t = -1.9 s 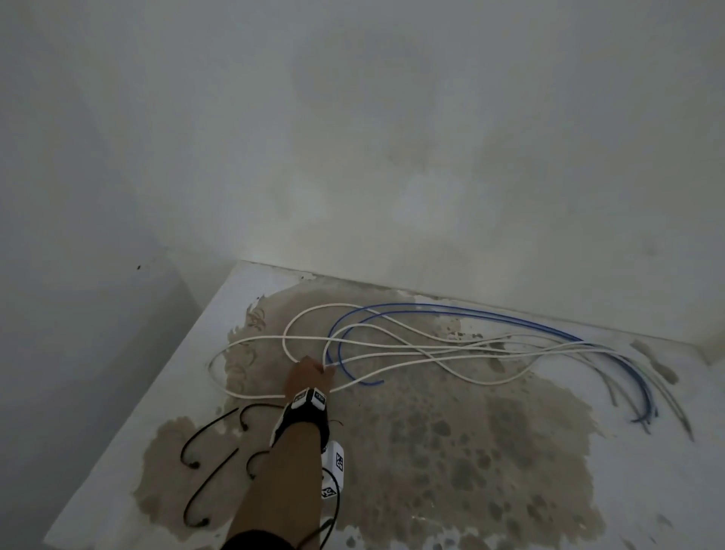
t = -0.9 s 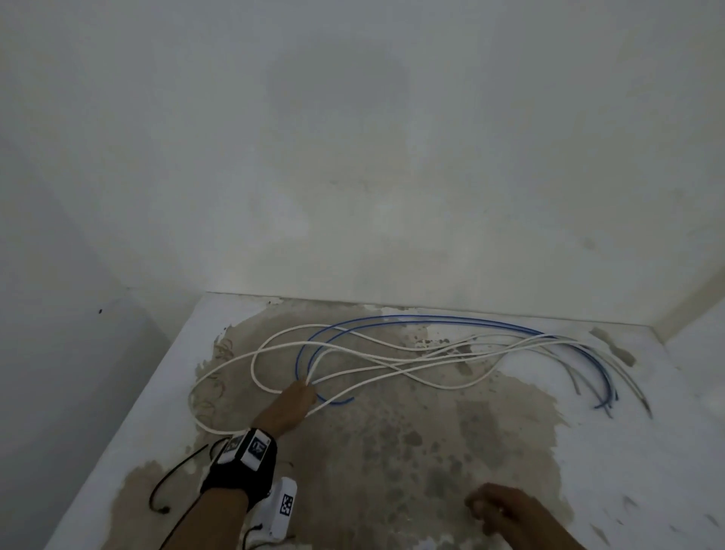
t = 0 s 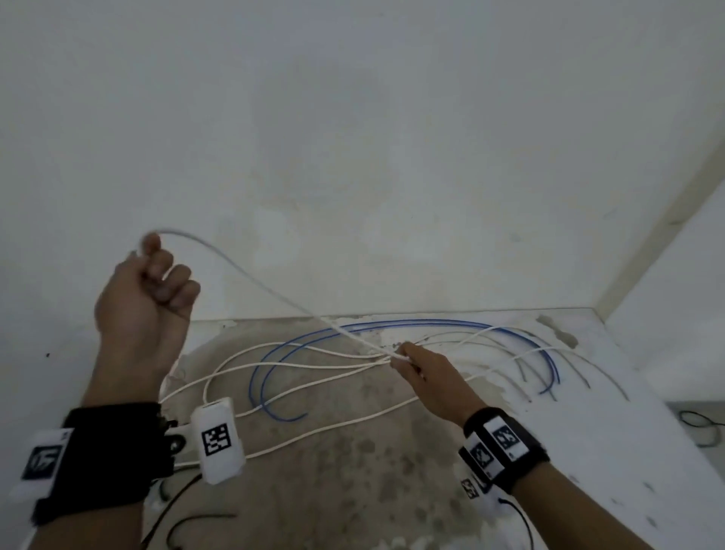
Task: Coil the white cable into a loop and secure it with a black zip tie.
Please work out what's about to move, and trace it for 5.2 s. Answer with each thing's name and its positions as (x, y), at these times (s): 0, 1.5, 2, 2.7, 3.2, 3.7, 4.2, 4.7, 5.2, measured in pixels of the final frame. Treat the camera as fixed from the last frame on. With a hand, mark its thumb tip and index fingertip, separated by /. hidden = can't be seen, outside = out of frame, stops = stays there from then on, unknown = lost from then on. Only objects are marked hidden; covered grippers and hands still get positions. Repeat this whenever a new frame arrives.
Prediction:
short white cable: (306, 312) (426, 359) (401, 387) (486, 412) (471, 409) (470, 380) (468, 398) (441, 450) (407, 466)
left hand: (163, 247)/(165, 241) (332, 340)/(319, 353) (348, 291)/(361, 312) (436, 346)/(474, 362) (422, 345)/(454, 334) (419, 334)/(439, 314) (427, 344)/(454, 334) (417, 372)/(445, 377) (324, 429)/(344, 430)
right hand: (390, 359)/(394, 367) (471, 359)/(467, 391) (494, 478)/(463, 466) (529, 364)/(495, 360) (527, 356)/(502, 339) (522, 353)/(504, 329) (516, 364)/(495, 339) (476, 388)/(439, 412) (421, 400)/(421, 442)

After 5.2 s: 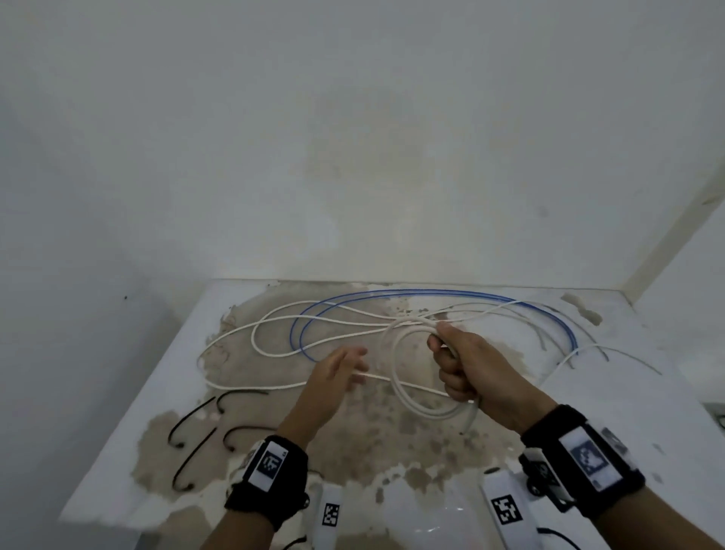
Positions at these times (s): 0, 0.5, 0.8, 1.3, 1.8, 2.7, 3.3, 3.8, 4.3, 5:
short white cable: (426, 369) (389, 390) (389, 392) (398, 340) (423, 351) (439, 369) (438, 371) (444, 369) (458, 360) (467, 372)
black zip tie: hidden (255, 478) (261, 466) (386, 381) (434, 356) (430, 341) (432, 340) (438, 341) (453, 351) (460, 355)
left hand: (357, 350)/(373, 353) (246, 490)/(240, 492) (252, 480)/(247, 484) (380, 387)/(380, 394) (417, 359)/(431, 365) (422, 333)/(427, 321) (425, 334)/(431, 322) (431, 333)/(438, 323) (453, 337)/(458, 334) (461, 337)/(462, 333)
right hand: (441, 320)/(439, 351) (404, 349)/(404, 382) (404, 351)/(402, 385) (416, 344)/(411, 375) (449, 341)/(432, 334) (450, 338)/(436, 317) (449, 337)/(437, 319) (453, 339)/(442, 317) (473, 339)/(458, 319) (476, 346)/(463, 333)

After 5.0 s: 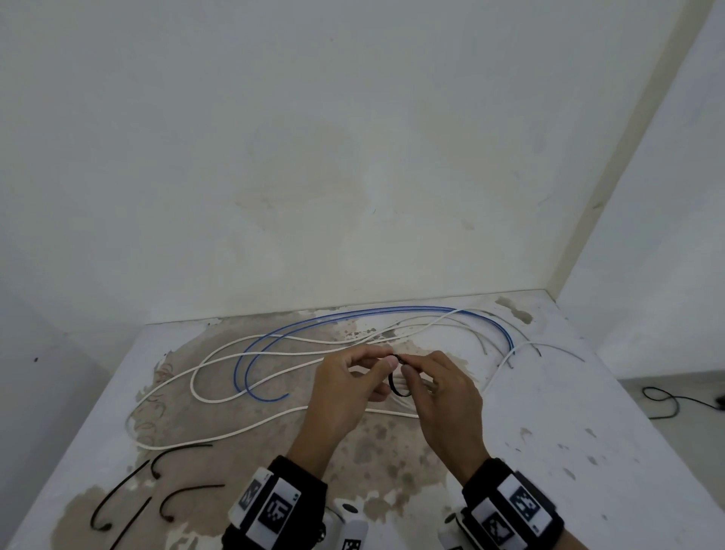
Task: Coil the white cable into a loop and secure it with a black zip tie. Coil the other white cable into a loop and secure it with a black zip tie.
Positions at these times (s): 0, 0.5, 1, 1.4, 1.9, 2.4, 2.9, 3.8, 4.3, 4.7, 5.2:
short white cable: (402, 394) (402, 403) (403, 410) (406, 407) (474, 464) (494, 474) (497, 509) (507, 481) stops
long white cable: (161, 448) (161, 448) (161, 448) (161, 448) (161, 448) (161, 448) (161, 448) (343, 421) (320, 405) (295, 408) (271, 431)
black zip tie: (394, 376) (402, 378) (406, 355) (402, 360) (464, 419) (488, 409) (508, 453) stops
left hand: (393, 359)/(394, 355) (392, 356)/(398, 355) (394, 328)/(394, 330) (386, 317)/(392, 326) (403, 331)/(403, 331) (462, 410)/(462, 403) (451, 449)/(454, 451) (508, 358)/(503, 364) (497, 313)/(500, 312) (449, 287)/(461, 294) (411, 293)/(427, 292)
right hand: (408, 366)/(396, 354) (412, 363)/(397, 355) (416, 365)/(401, 371) (409, 368)/(399, 375) (471, 424)/(468, 436) (494, 418)/(484, 430) (506, 471)/(509, 459) (524, 481)/(517, 474) (521, 327)/(525, 297) (533, 294)/(523, 306) (469, 306)/(472, 309)

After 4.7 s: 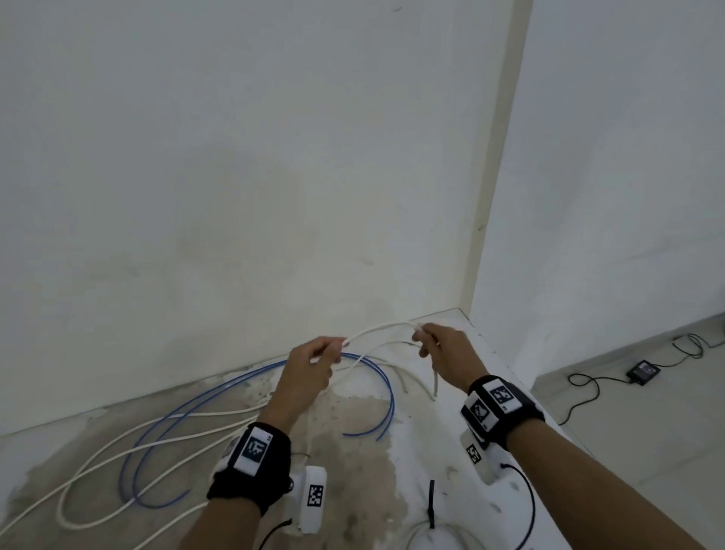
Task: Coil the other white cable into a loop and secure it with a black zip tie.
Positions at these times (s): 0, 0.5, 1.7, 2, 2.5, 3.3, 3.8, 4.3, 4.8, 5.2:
long white cable: (187, 513) outside (270, 355) (261, 316) (254, 323) (246, 346) (246, 353) (261, 378) (219, 372) (265, 392)
left hand: (334, 342)/(347, 348) (283, 364)/(303, 358) (52, 326)/(54, 346) (9, 332)/(22, 353) (147, 334)/(178, 335) (126, 325)/(130, 328) (144, 355)/(111, 363) (183, 350)/(200, 381) (84, 332)/(110, 332) (189, 367)/(213, 392)
right hand: (424, 331)/(419, 343) (357, 360)/(358, 365) (330, 347)/(338, 369) (336, 271)/(346, 290) (168, 383)/(169, 380) (184, 419)/(197, 369) (226, 350)/(245, 368) (229, 347)/(234, 353) (236, 430)/(266, 437) (183, 380)/(198, 368)

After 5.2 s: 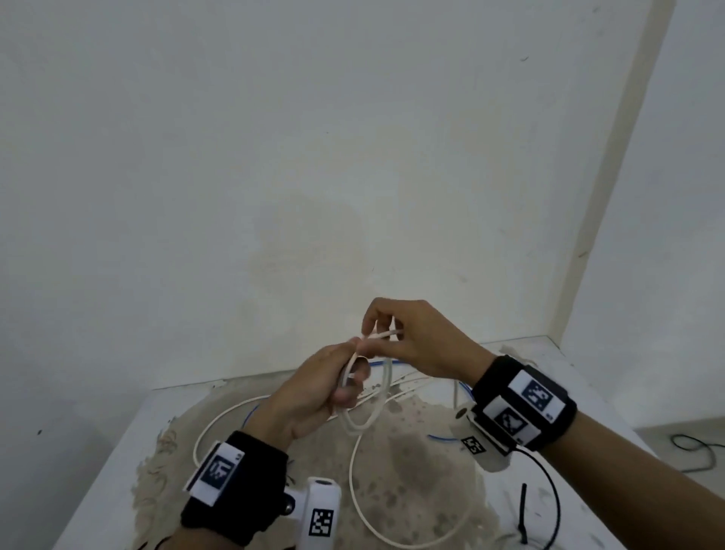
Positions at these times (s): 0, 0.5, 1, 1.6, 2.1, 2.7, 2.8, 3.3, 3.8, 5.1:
long white cable: (368, 383) (372, 368) (363, 379) (357, 381) (357, 381) (296, 330) (238, 313) (319, 346) (364, 373) (367, 400)
left hand: (356, 335)/(375, 357) (343, 329)/(370, 332) (330, 336)/(357, 343) (327, 322)/(324, 349) (334, 327)/(342, 333) (260, 302)/(266, 311) (185, 290)/(189, 297) (288, 305)/(308, 320) (328, 317)/(345, 334) (356, 344)/(374, 374)
right hand: (359, 342)/(367, 335) (389, 307)/(389, 331) (397, 369)/(392, 367) (375, 351)/(363, 343) (376, 348)/(364, 336) (405, 334)/(393, 332) (431, 333)/(421, 342) (353, 370)/(347, 375) (378, 334)/(368, 346) (364, 360)/(364, 358)

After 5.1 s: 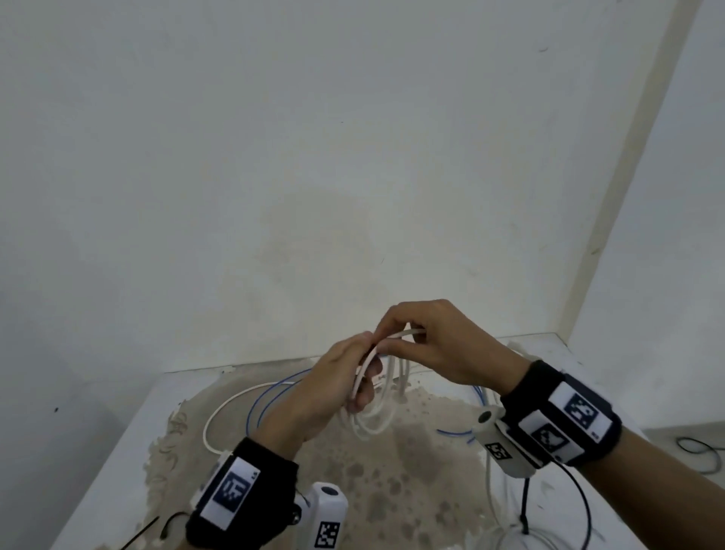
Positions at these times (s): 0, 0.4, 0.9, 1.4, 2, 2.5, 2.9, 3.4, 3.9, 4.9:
long white cable: (377, 386) (333, 342) (346, 379) (384, 384) (371, 361) (372, 379) (367, 371) (322, 357) (403, 422) (364, 472)
left hand: (368, 331)/(385, 361) (297, 302)/(305, 318) (332, 333)/(345, 355) (354, 324)/(370, 352) (330, 314)/(344, 322) (341, 320)/(365, 341) (337, 317)/(350, 334) (288, 318)/(299, 336) (382, 360)/(389, 382) (353, 402)/(351, 433)
right hand: (376, 346)/(375, 345) (432, 315)/(419, 328) (379, 406)/(367, 416) (408, 326)/(385, 340) (383, 362)/(378, 330) (408, 319)/(385, 326) (412, 327)/(395, 338) (389, 441)/(383, 448) (397, 357)/(383, 365) (362, 400)/(364, 452)

